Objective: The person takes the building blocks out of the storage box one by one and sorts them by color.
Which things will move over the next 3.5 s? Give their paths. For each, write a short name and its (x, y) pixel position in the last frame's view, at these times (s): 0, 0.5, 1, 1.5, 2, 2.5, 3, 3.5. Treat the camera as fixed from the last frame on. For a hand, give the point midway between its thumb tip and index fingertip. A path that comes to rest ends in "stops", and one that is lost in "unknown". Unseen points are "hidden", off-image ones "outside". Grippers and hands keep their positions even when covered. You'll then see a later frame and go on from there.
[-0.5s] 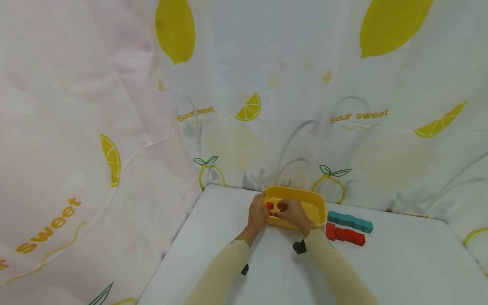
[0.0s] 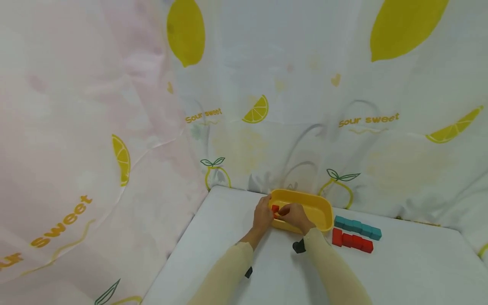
red building block: (275, 211) (274, 210) (283, 210) (317, 214) (355, 222) (375, 238) (380, 242) (377, 245)
right hand: (275, 218) (273, 216) (281, 214) (315, 220) (353, 232) (371, 249) (378, 254) (375, 257)

